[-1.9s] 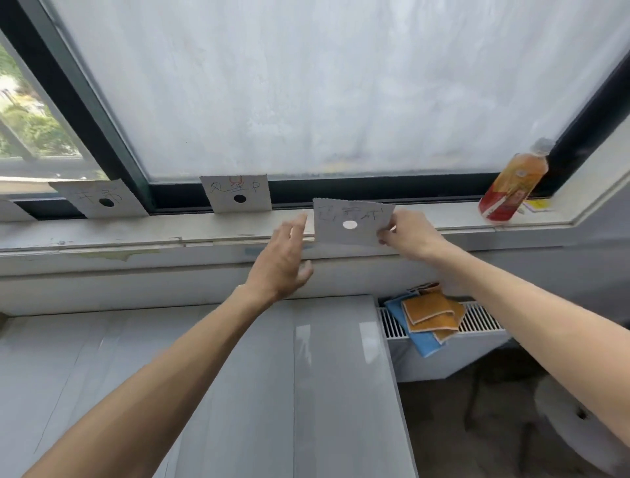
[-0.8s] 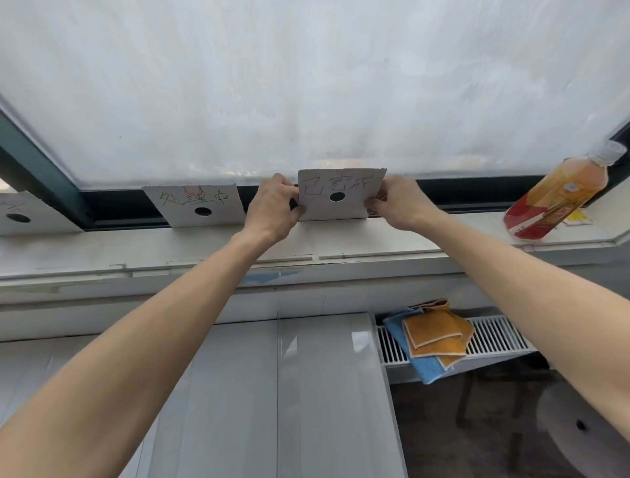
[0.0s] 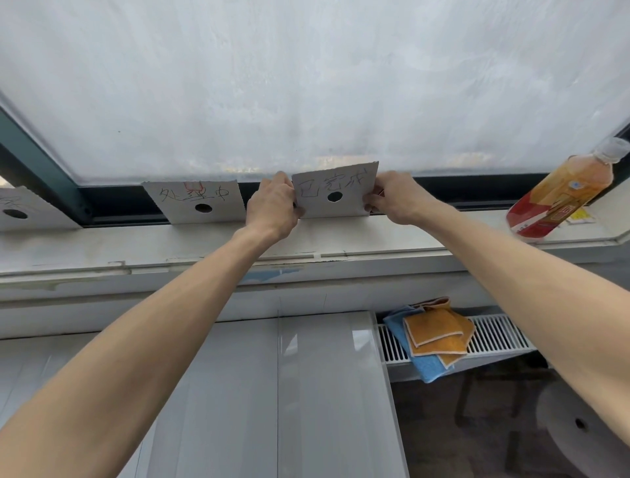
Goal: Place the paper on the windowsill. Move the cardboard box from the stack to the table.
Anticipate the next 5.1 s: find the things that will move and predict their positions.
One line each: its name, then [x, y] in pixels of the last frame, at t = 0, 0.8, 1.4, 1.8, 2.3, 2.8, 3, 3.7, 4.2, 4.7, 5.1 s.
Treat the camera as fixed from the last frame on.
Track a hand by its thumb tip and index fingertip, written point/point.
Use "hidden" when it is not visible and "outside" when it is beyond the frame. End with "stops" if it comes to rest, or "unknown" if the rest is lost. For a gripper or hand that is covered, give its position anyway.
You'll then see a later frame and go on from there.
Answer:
left hand: [303, 205]/[296, 199] [304, 205]/[293, 200] [302, 206]/[295, 200] [299, 224]/[290, 211] [288, 238]/[285, 207] [132, 420]/[136, 364] outside/[28, 425] outside unknown
right hand: [373, 198]/[367, 203] [371, 210]/[380, 215] [368, 214]/[370, 213] [386, 227]/[396, 211] [437, 285]/[435, 248] [318, 415]/[315, 351] [242, 430]/[249, 354] outside unknown

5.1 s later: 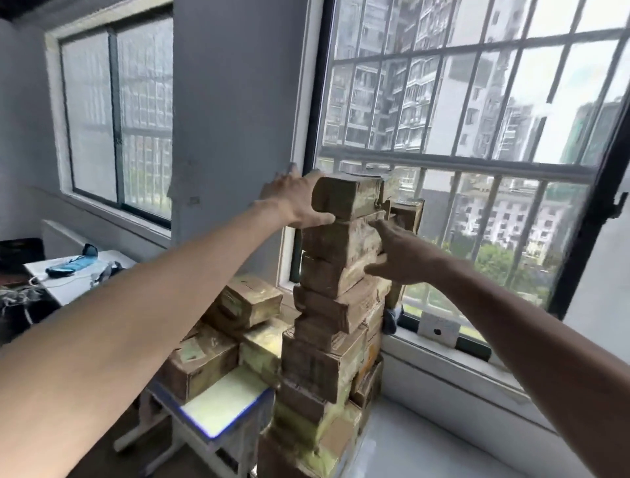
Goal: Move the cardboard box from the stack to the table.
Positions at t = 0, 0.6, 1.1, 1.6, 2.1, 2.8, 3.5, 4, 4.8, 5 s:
small cardboard box with white shipping label: [345, 195] [352, 194] [363, 175] [424, 220] [522, 254] outside [575, 390] [537, 443] [501, 465] [492, 461]
left hand: [333, 218]/[320, 175] [360, 195]/[334, 158] [352, 207]/[339, 157] [385, 264]/[403, 178] [488, 293]/[513, 206] outside [554, 416]/[572, 340] [522, 453]/[533, 392] [488, 462]/[501, 423] [482, 461]/[488, 420]
right hand: [365, 270]/[368, 221] [400, 267]/[402, 220] [400, 265]/[404, 209] [438, 258]/[463, 184] [559, 304]/[585, 226] outside [619, 439]/[615, 361] outside/[569, 413] outside/[526, 443] outside/[514, 436]

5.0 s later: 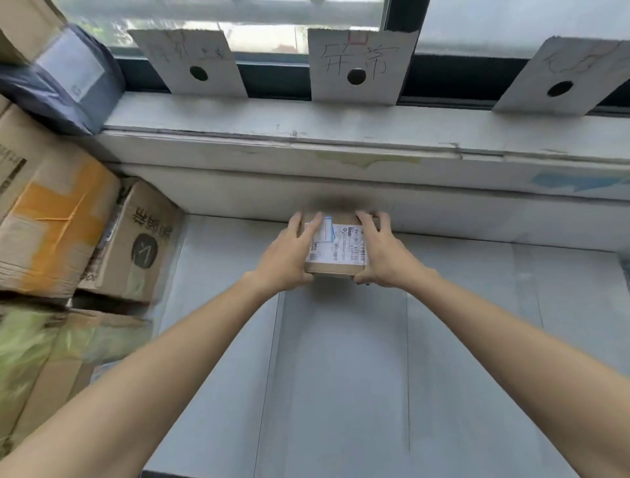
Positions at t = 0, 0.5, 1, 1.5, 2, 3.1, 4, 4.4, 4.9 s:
small cardboard box with white shipping label: [336, 245] [326, 237] [323, 237] [321, 244] stops
left hand: [311, 274]/[318, 211] [301, 264]/[305, 211] [301, 263]/[307, 214] [280, 295]/[299, 235] [188, 306]/[206, 220] unknown
right hand: [356, 282]/[357, 215] [339, 269]/[346, 215] [334, 269]/[345, 214] [353, 293]/[355, 225] [270, 296]/[232, 190] unknown

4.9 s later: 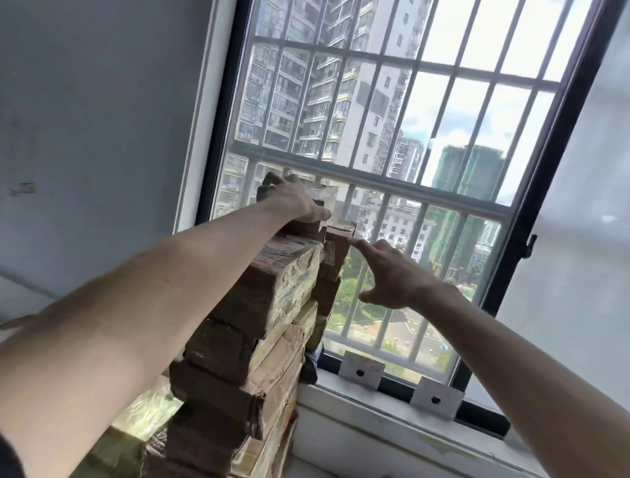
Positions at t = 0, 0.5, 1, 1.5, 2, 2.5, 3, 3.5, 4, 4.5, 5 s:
long taped cardboard box with green stripe: [300, 195] [374, 216] [381, 228] [453, 296] outside outside outside outside outside outside outside
left hand: [329, 215]/[292, 173] [316, 241]/[357, 169] [323, 260]/[363, 182] [388, 313]/[437, 242] [468, 458]/[493, 395] outside outside outside outside outside outside
right hand: [359, 295]/[348, 234] [388, 267]/[429, 178] [406, 275]/[430, 214] [481, 355]/[506, 272] outside outside outside outside outside outside outside

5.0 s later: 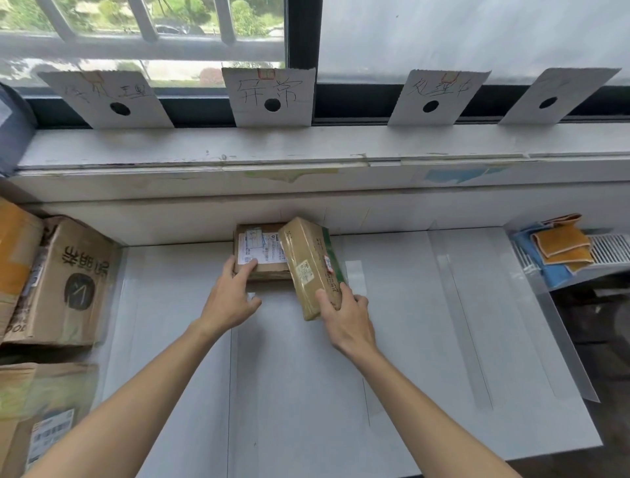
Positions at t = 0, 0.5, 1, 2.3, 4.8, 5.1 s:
long taped cardboard box with green stripe: [311, 266] [324, 260] [329, 257] [328, 263] stops
left hand: [256, 297]/[253, 260] [264, 298]/[263, 259] [266, 309]/[270, 264] [69, 367]/[73, 252] unknown
right hand: [323, 290]/[337, 285] [333, 285]/[343, 266] [320, 293]/[345, 286] [238, 351]/[282, 246] unknown

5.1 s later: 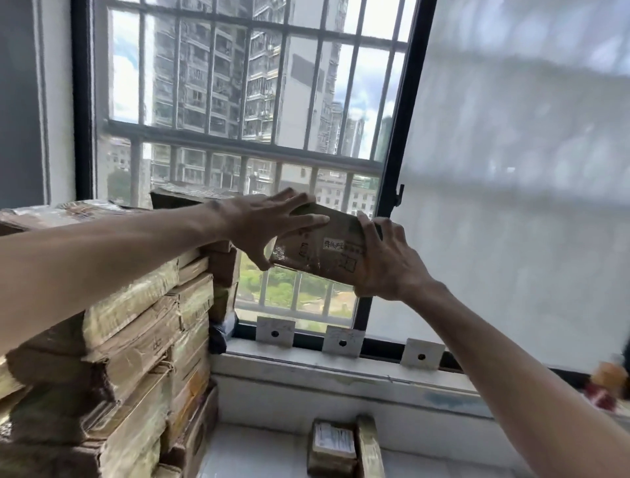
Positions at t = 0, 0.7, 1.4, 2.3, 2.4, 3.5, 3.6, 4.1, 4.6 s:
flat cardboard box with green patches and small sticker: [319, 243] [364, 319] [308, 472] [264, 428] [264, 427] [268, 433] stops
left hand: [271, 274]/[327, 214] [320, 350]/[370, 291] outside/[300, 439] [244, 454]/[231, 431] [244, 451]/[230, 431] [244, 466]/[243, 430] [247, 471]/[247, 433] outside/[256, 453] outside/[277, 465]
right hand: [352, 290]/[360, 215] [399, 367]/[393, 284] outside/[330, 429] [284, 453]/[288, 433] [283, 448]/[286, 429] outside/[299, 455] outside/[303, 463] outside/[323, 455] outside

